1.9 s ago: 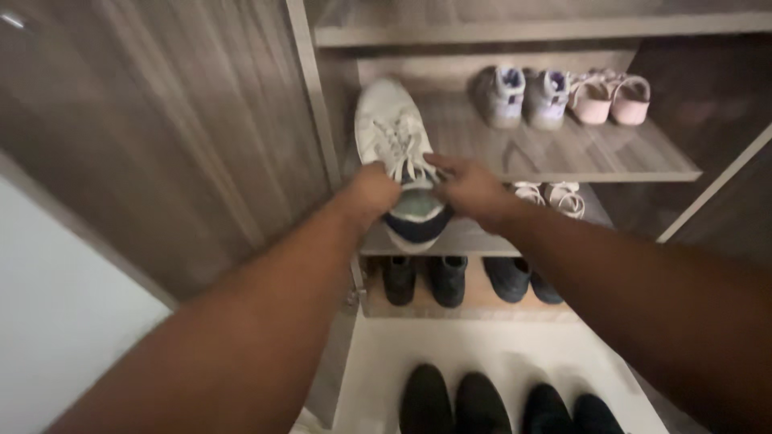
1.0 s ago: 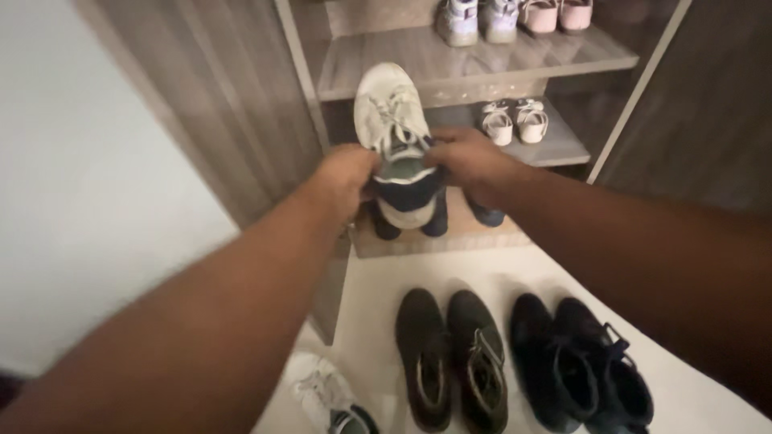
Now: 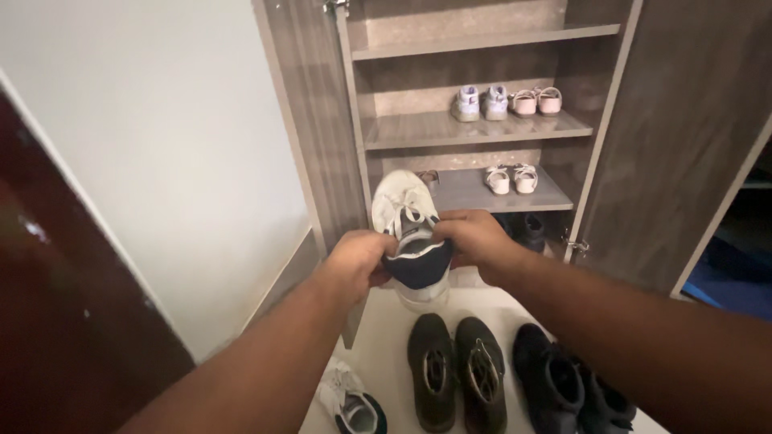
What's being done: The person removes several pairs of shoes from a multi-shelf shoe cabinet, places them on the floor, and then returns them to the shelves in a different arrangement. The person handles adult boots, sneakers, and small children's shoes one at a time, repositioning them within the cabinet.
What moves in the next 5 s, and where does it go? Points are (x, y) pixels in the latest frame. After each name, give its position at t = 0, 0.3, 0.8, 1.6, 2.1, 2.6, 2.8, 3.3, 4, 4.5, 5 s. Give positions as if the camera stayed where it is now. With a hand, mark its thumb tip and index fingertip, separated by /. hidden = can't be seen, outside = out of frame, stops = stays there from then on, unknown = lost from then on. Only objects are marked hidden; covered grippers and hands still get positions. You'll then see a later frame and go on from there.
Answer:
white sneaker with navy heel: (411, 237) (406, 298) (376, 331) (345, 356) (327, 361) (290, 366) (286, 379) (292, 381) (299, 407) (293, 420) (283, 400)
left hand: (395, 248)/(395, 243) (387, 292)/(387, 289) (357, 322)/(359, 319) (321, 361)/(328, 345) (316, 365)/(321, 355) (284, 391)/(270, 369) (276, 400)/(263, 379) (280, 418)/(269, 401) (294, 433)/(271, 418) outside (328, 402)/(330, 376)
right hand: (437, 235)/(425, 228) (428, 276)/(420, 282) (400, 309)/(389, 308) (364, 343)/(356, 327) (353, 343)/(340, 328) (317, 355)/(310, 339) (309, 368)/(302, 356) (321, 408)/(313, 388) (336, 426)/(328, 411) (363, 401)/(358, 391) (364, 372)/(362, 359)

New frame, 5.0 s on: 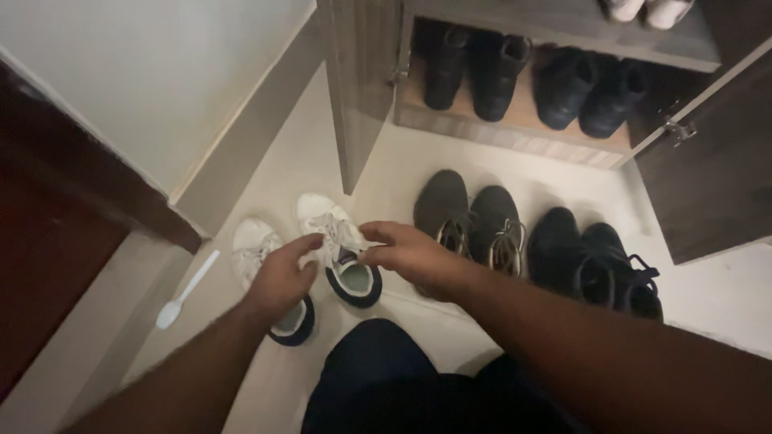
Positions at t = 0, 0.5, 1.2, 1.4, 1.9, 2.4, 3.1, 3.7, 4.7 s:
left hand: (312, 265)/(317, 235) (381, 253)/(387, 213) (476, 231)/(467, 173) (493, 211)/(500, 162) (517, 231)/(530, 171) (491, 229)/(500, 168) (608, 55)/(631, 21) outside outside
right hand: (361, 257)/(359, 231) (407, 246)/(412, 210) (486, 210)/(484, 164) (503, 195)/(499, 147) (529, 212)/(521, 160) (503, 213)/(493, 159) (620, 43)/(594, 13) outside outside

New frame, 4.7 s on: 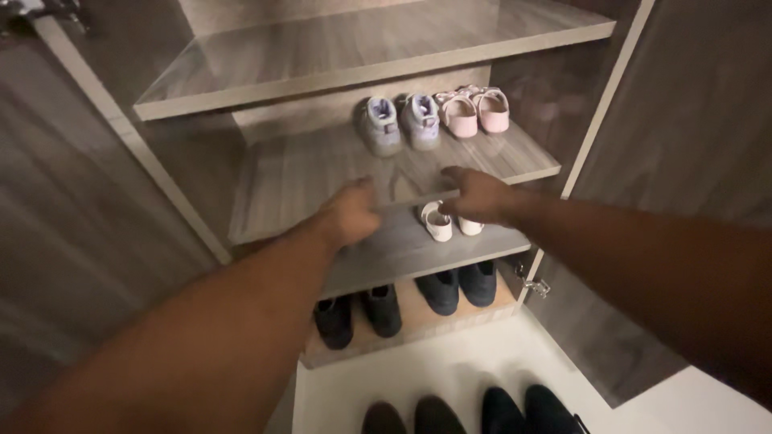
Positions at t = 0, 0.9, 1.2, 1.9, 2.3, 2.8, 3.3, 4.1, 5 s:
lavender and white toddler sneaker: (381, 125) (381, 125) (381, 125) (381, 125) (381, 125) (382, 135) (386, 152) (389, 150) (396, 160)
left hand: (370, 219)/(368, 180) (375, 187)/(382, 178) (380, 187)/(381, 175) (377, 162)/(363, 136) (384, 165)/(368, 136) (371, 153)/(358, 137) (366, 137)/(365, 133) (372, 149)/(371, 145) (366, 152)/(368, 150)
right hand: (443, 210)/(444, 169) (443, 186)/(439, 183) (447, 186)/(441, 179) (413, 167)/(408, 137) (395, 163)/(391, 129) (400, 161)/(397, 137) (397, 166)/(393, 151) (400, 162)/(396, 136) (398, 185)/(396, 156)

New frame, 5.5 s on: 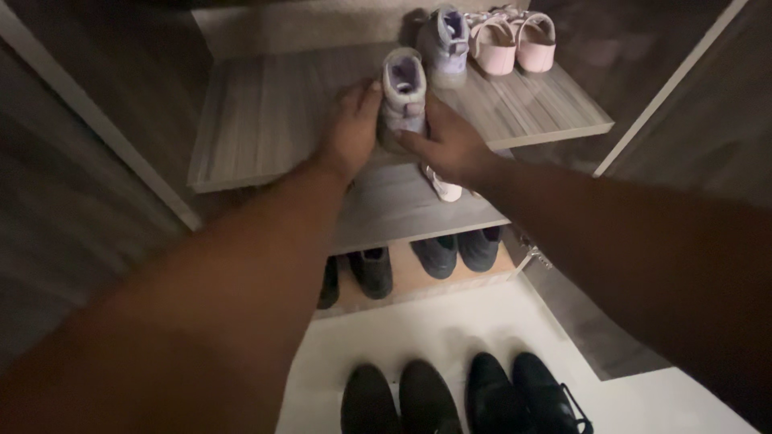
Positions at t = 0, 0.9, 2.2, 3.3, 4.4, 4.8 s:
lavender and white toddler sneaker: (403, 99) (401, 93) (404, 151) outside outside outside
left hand: (374, 90)/(381, 87) (398, 115)/(387, 99) (397, 163)/(393, 158) outside/(419, 415) outside outside
right hand: (400, 139)/(401, 97) (399, 141)/(394, 104) (413, 236)/(399, 153) outside outside outside

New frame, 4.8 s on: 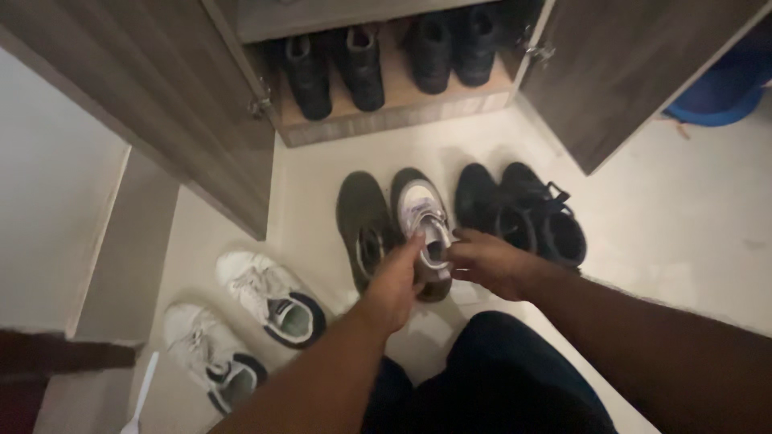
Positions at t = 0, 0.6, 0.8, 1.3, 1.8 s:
lavender and white toddler sneaker: (425, 229) (415, 244) (408, 240) (409, 226) (397, 171)
dark olive boot: (367, 229) (367, 229) (367, 229) (363, 230) (355, 178)
dark olive boot: (413, 193) (413, 193) (413, 193) (413, 193) (410, 161)
left hand: (417, 234)/(428, 237) (373, 256)/(352, 286) (370, 243)/(388, 240) (376, 234)/(392, 233) (361, 176)/(377, 172)
right hand: (445, 251)/(442, 239) (426, 271)/(419, 256) (418, 265)/(411, 258) (426, 246)/(420, 241) (419, 180)/(406, 183)

